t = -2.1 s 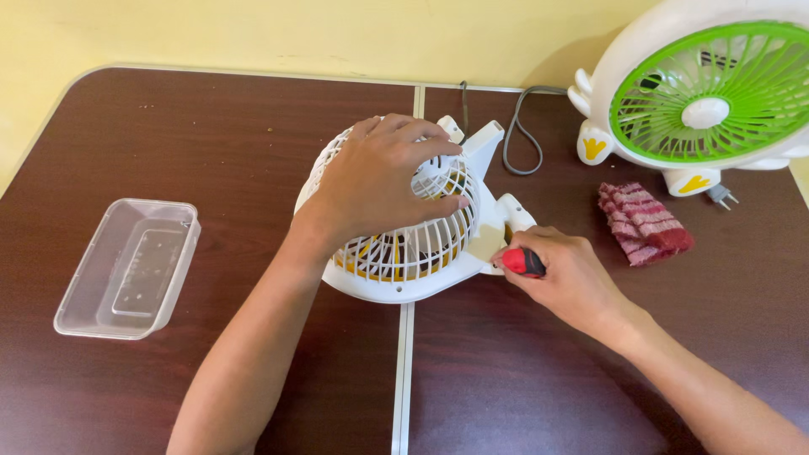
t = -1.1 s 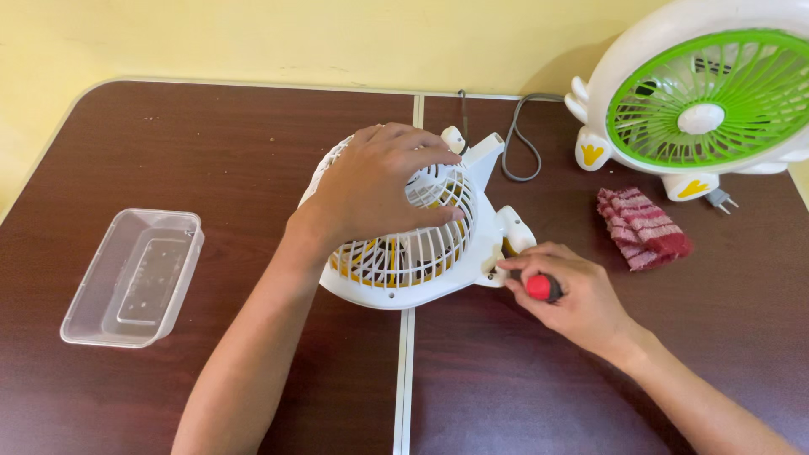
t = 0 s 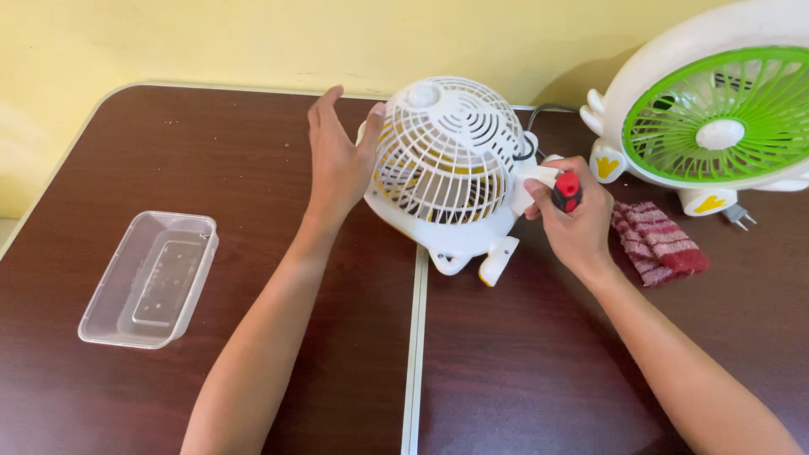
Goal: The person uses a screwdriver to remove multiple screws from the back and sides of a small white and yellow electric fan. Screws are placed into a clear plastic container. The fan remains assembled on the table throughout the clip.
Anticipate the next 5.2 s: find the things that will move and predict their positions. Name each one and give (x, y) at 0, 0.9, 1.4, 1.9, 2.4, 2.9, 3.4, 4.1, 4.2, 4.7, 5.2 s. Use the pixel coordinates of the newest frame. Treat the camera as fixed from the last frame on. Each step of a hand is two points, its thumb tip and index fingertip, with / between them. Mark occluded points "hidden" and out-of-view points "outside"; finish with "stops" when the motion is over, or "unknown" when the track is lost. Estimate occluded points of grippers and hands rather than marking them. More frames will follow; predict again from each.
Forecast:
white and yellow electric fan: (449, 171) (467, 167) stops
red and black screwdriver: (565, 192) (594, 227) (494, 237) (489, 237) (473, 230) (450, 209) (462, 213) (430, 224) (426, 230) stops
left hand: (382, 108)/(340, 85) (380, 150)/(394, 153) (379, 150)/(391, 150) stops
right hand: (530, 180)/(544, 175) (559, 223)/(594, 207) (459, 244)/(479, 228) (458, 242)/(477, 227) (439, 244)/(462, 218) (436, 240)/(452, 186) (460, 229)/(459, 190) (425, 231)/(416, 192) (421, 223)/(419, 176) (426, 238)/(424, 214) (416, 234)/(414, 191)

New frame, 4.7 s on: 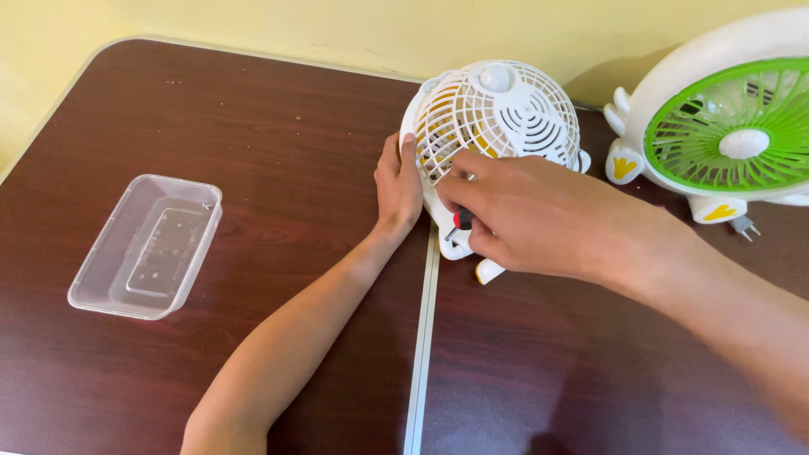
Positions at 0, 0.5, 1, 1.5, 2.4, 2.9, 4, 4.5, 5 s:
red and black screwdriver: (463, 220) (458, 225) (462, 219) (463, 226) (472, 221) (480, 219) (462, 225) (470, 217) (468, 220)
right hand: (461, 232)/(460, 206) (451, 226)/(452, 181) (458, 221)/(440, 169) (466, 229)/(455, 181) (469, 215)/(474, 163) (475, 233)/(461, 166) (457, 222)/(442, 169) (464, 227)/(442, 168) (472, 225)/(449, 174)

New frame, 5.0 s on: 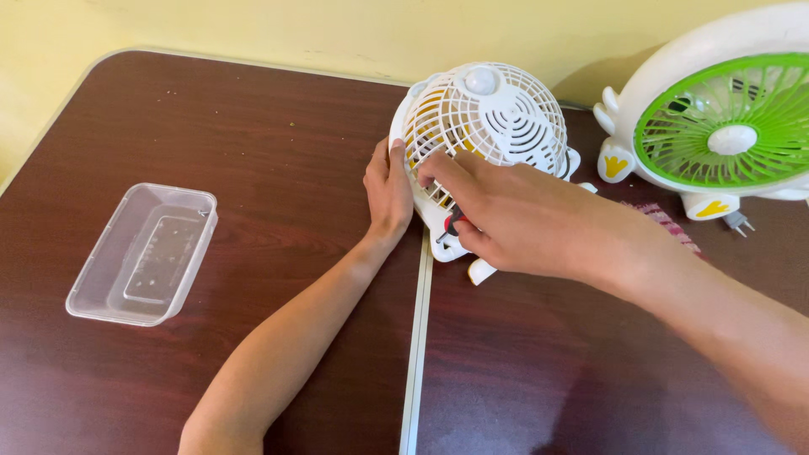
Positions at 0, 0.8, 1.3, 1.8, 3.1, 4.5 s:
white and yellow electric fan: (480, 157) (478, 155) (479, 155) (478, 150) (512, 147) (533, 145)
red and black screwdriver: (455, 221) (454, 217) (452, 216) (460, 234) (526, 277) (526, 288)
left hand: (395, 143)/(403, 137) (393, 141)/(402, 137) (393, 140)/(401, 134) (388, 138)/(397, 127) (422, 133)/(423, 99) (445, 143)/(442, 101)
right hand: (460, 226)/(435, 176) (454, 228)/(436, 185) (447, 219)/(441, 180) (458, 229)/(465, 185) (532, 304)/(552, 249) (528, 308)/(542, 276)

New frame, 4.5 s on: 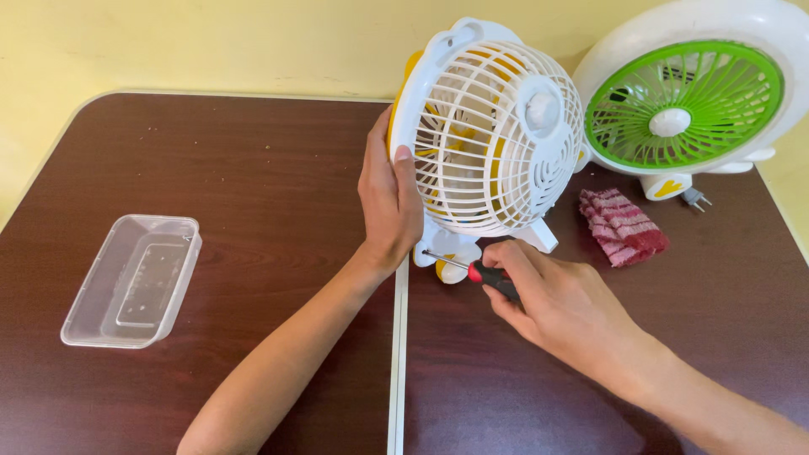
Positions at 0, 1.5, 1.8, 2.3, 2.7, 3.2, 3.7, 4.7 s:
white and yellow electric fan: (480, 142) (465, 139) (468, 144) (474, 154) (481, 155) (488, 155) (474, 147) (380, 182)
red and black screwdriver: (485, 276) (543, 152) (556, 139) (556, 100) (581, 119) (592, 126) (560, 115) (94, 222)
left hand: (398, 147)/(393, 108) (382, 130)/(386, 96) (372, 118)/(403, 119) (387, 111)/(422, 118) (396, 117)/(428, 128) (410, 124)/(431, 141) (408, 128)/(414, 114) (301, 192)/(289, 172)
right hand: (491, 295)/(498, 262) (512, 179)/(536, 156) (501, 177)/(549, 128) (477, 181)/(534, 109) (497, 188)/(559, 88) (507, 194)/(567, 118) (480, 183)/(547, 78) (105, 242)/(113, 194)

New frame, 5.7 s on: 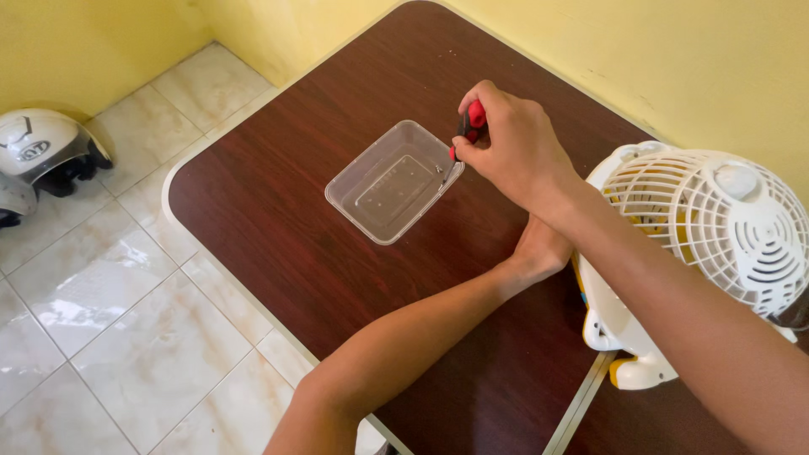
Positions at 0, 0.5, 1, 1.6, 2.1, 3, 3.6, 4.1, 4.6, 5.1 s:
white and yellow electric fan: (689, 253) (690, 254) (669, 266) (690, 272) (726, 324) (720, 326) (719, 323) (725, 325) (730, 324) (732, 305)
red and black screwdriver: (464, 135) (470, 134) (635, 123) outside outside (805, 315) (793, 310) (778, 319) (753, 329) (762, 330)
small metal screw: (440, 188) (442, 185) (530, 174) (684, 246) (679, 286) (664, 316) (661, 313) (666, 314) (680, 312) (680, 290)
left hand: (582, 215)/(584, 210) (577, 210)/(581, 207) (584, 189)/(582, 212) (595, 200)/(597, 222) (640, 274)/(630, 268) (641, 274)/(629, 271) (641, 273)/(627, 269) (642, 272)/(626, 271) (638, 270)/(624, 264) (641, 246)/(635, 249)
right hand: (457, 141)/(471, 115) (464, 138)/(480, 106) (620, 139)/(653, 98) outside outside (795, 318)/outside (776, 314)/outside (756, 325)/(796, 298) (726, 330)/(766, 308) (734, 340)/(792, 316)

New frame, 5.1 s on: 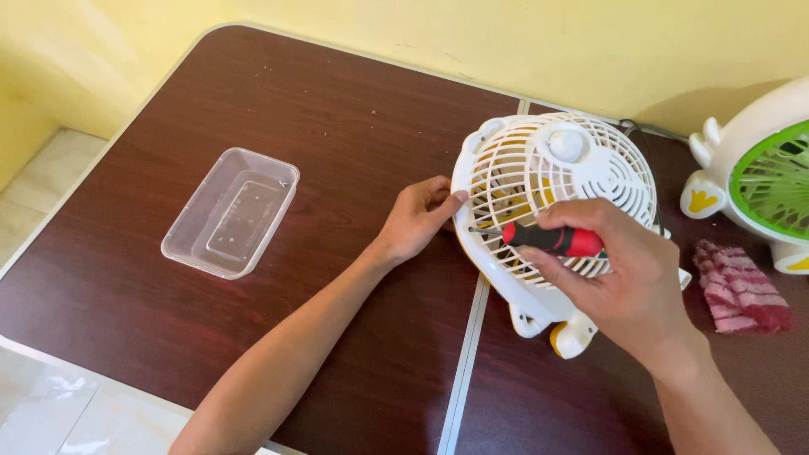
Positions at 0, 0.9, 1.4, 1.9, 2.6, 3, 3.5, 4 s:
white and yellow electric fan: (554, 215) (638, 153) (628, 147) (601, 145) (587, 132) (589, 129) (596, 130) (599, 130)
red and black screwdriver: (540, 238) (632, 229) (625, 196) (623, 162) (599, 140) (596, 148) (607, 138) (609, 138)
small metal screw: (471, 229) (561, 156) (559, 155) (538, 141) (529, 121) (530, 120) (537, 118) (543, 118)
left hand: (464, 192)/(469, 196) (572, 95)/(589, 78) (546, 91)/(568, 90) (520, 82)/(537, 91) (506, 60)/(530, 71) (506, 60)/(529, 62) (515, 59)/(540, 71) (519, 60)/(542, 62)
right hand: (527, 255)/(554, 217) (613, 249)/(646, 228) (601, 206)/(635, 180) (608, 176)/(648, 143) (588, 161)/(605, 119) (587, 173)/(604, 125) (593, 151)/(616, 103) (620, 150)/(612, 117)

